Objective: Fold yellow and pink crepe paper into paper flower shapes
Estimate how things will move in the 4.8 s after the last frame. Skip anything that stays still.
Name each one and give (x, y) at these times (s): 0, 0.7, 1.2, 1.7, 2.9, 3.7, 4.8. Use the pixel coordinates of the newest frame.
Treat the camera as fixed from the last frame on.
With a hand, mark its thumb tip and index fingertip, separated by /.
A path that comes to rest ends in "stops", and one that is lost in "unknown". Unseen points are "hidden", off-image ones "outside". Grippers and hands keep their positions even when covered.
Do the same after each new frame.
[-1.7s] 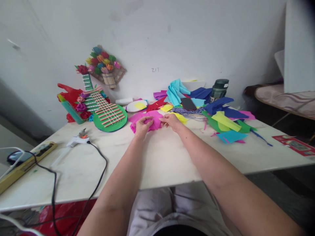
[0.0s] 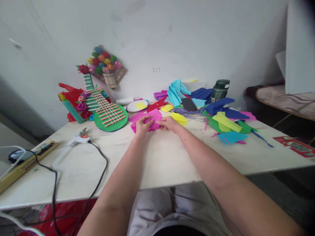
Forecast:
left hand: (154, 120)/(151, 116) (155, 120)/(148, 113) (152, 119)/(149, 124) (152, 119)/(151, 120) (151, 123)/(150, 120) (150, 122)/(150, 120) (154, 122)/(151, 124)
right hand: (156, 122)/(159, 126) (156, 121)/(161, 125) (158, 119)/(162, 122) (159, 120)/(161, 120) (160, 120)/(160, 119) (162, 120)/(158, 119) (157, 122)/(157, 120)

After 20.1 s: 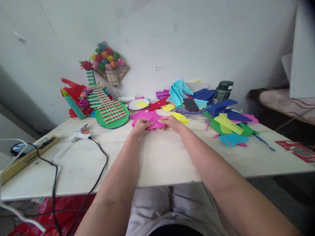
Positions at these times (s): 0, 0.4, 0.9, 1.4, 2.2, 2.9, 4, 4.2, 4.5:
left hand: (155, 124)/(152, 124) (156, 124)/(153, 123) (156, 123)/(153, 121) (154, 123)/(153, 121) (153, 120)/(152, 123) (155, 121)/(153, 125) (155, 122)/(153, 126) (152, 117)/(153, 124) (155, 122)/(152, 126)

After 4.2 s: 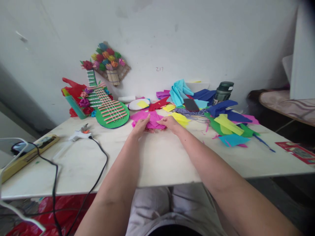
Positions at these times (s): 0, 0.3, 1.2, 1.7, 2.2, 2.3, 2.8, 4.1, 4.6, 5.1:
left hand: (152, 117)/(154, 124) (156, 122)/(152, 126) (156, 125)/(156, 123) (154, 124)/(154, 123) (152, 124)/(153, 122) (152, 124)/(153, 121) (150, 123)/(153, 120) (149, 117)/(151, 125) (144, 116)/(147, 121) (150, 120)/(149, 119)

